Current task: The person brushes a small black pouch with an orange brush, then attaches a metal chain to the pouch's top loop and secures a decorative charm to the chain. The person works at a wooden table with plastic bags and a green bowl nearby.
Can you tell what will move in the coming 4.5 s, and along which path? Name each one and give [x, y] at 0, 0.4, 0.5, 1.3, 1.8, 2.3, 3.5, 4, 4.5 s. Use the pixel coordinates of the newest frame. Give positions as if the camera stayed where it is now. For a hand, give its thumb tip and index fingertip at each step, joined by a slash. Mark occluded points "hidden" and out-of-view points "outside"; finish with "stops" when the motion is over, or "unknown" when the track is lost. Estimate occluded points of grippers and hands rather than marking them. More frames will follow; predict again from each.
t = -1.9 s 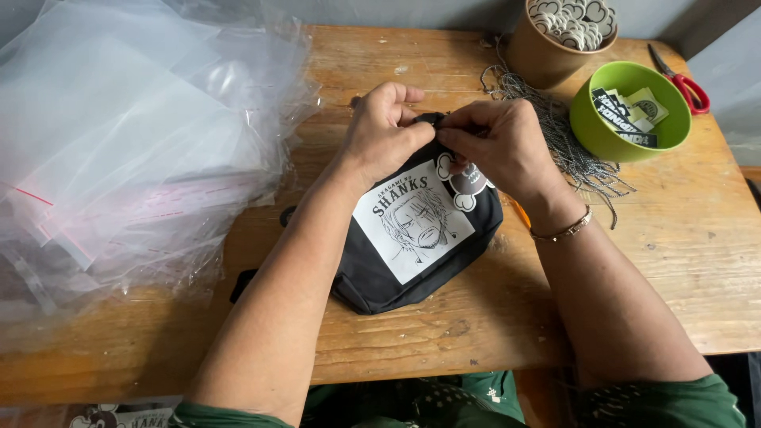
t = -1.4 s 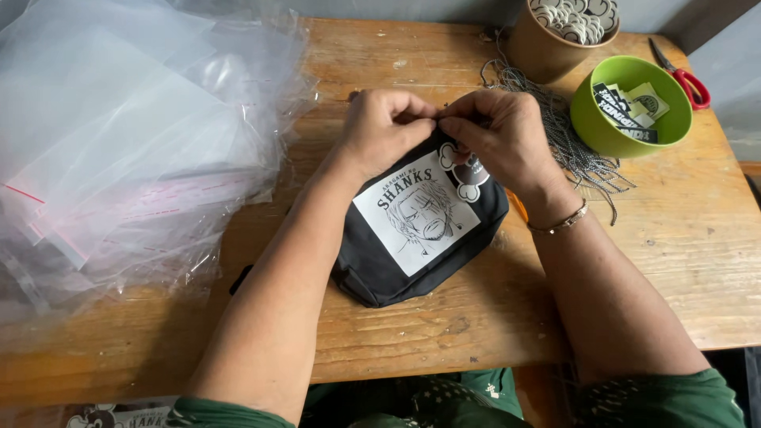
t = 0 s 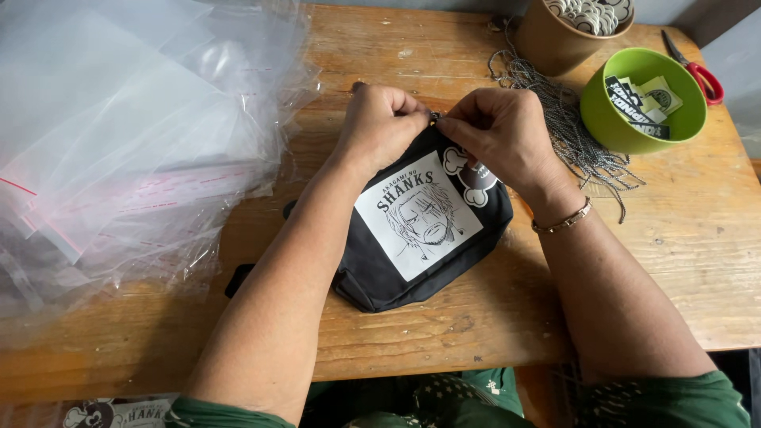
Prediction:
short metal ball chain: [436, 117] [439, 118] [438, 118] [443, 137] [444, 137] [444, 137] [442, 132] [439, 123] [435, 121]
left hand: [425, 115]/[431, 113] [427, 116]/[435, 115] [427, 117]/[434, 115] [435, 141]/[440, 139] [437, 143]/[430, 152] [439, 137]/[434, 137] [437, 132]/[445, 125] [434, 125]/[440, 119] [435, 123]/[428, 122]
right hand: [444, 128]/[448, 128] [445, 130]/[450, 126] [445, 128]/[450, 127] [449, 143]/[451, 143] [449, 142]/[449, 140] [449, 140]/[449, 140] [447, 136]/[450, 138] [443, 135]/[443, 128] [438, 134]/[439, 128]

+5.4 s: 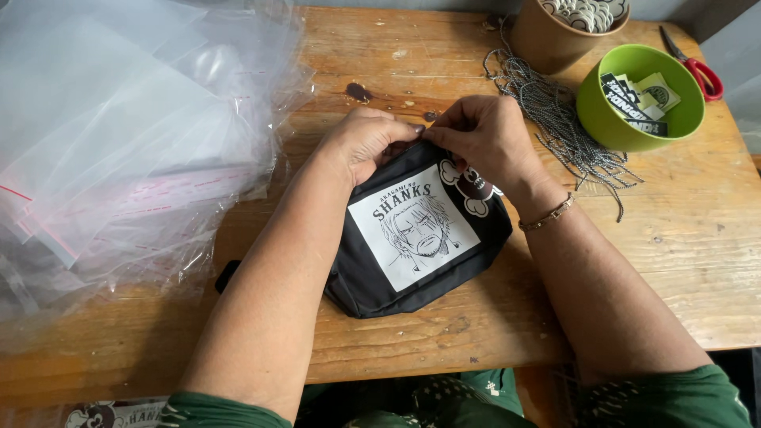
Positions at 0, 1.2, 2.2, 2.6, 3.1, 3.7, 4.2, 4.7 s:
skull and crossbones charm: [473, 184] [461, 170] [454, 162] [448, 161] [452, 172] [458, 167] [463, 166] [463, 172]
short metal ball chain: [424, 130] [423, 122] [432, 114] [434, 111] [434, 115] [449, 106] [450, 122] [433, 119]
left hand: [421, 132]/[411, 132] [406, 105]/[402, 119] [419, 104]/[421, 116] [431, 105]/[430, 118] [435, 100]/[430, 115] [442, 115]/[444, 111] [447, 124]/[448, 113] [443, 117]/[442, 115]
right hand: [427, 137]/[435, 133] [443, 142]/[432, 125] [439, 110]/[436, 112] [437, 107]/[430, 109] [430, 123]/[425, 126] [442, 113]/[446, 117] [445, 116]/[455, 114] [441, 118]/[439, 113]

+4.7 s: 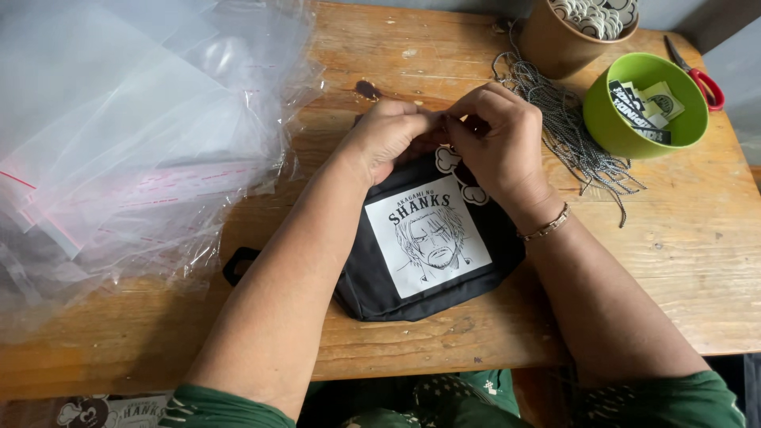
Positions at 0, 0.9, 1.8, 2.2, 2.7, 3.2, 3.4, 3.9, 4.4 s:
short metal ball chain: [442, 119] [451, 117] [454, 119] [455, 117] [451, 118] [453, 120] [457, 118] [454, 121] [455, 131]
left hand: [452, 117]/[450, 116] [448, 109]/[432, 130] [454, 119]/[454, 115] [455, 131]/[453, 125] [449, 118]/[448, 116] [452, 108]/[447, 113] [451, 123]/[452, 121] [458, 126]/[454, 125] [455, 139]/[462, 120]
right hand: [450, 119]/[449, 114] [447, 120]/[465, 115] [458, 115]/[460, 120] [456, 117]/[457, 118] [450, 120]/[452, 119] [450, 125]/[454, 126] [456, 115]/[457, 119] stops

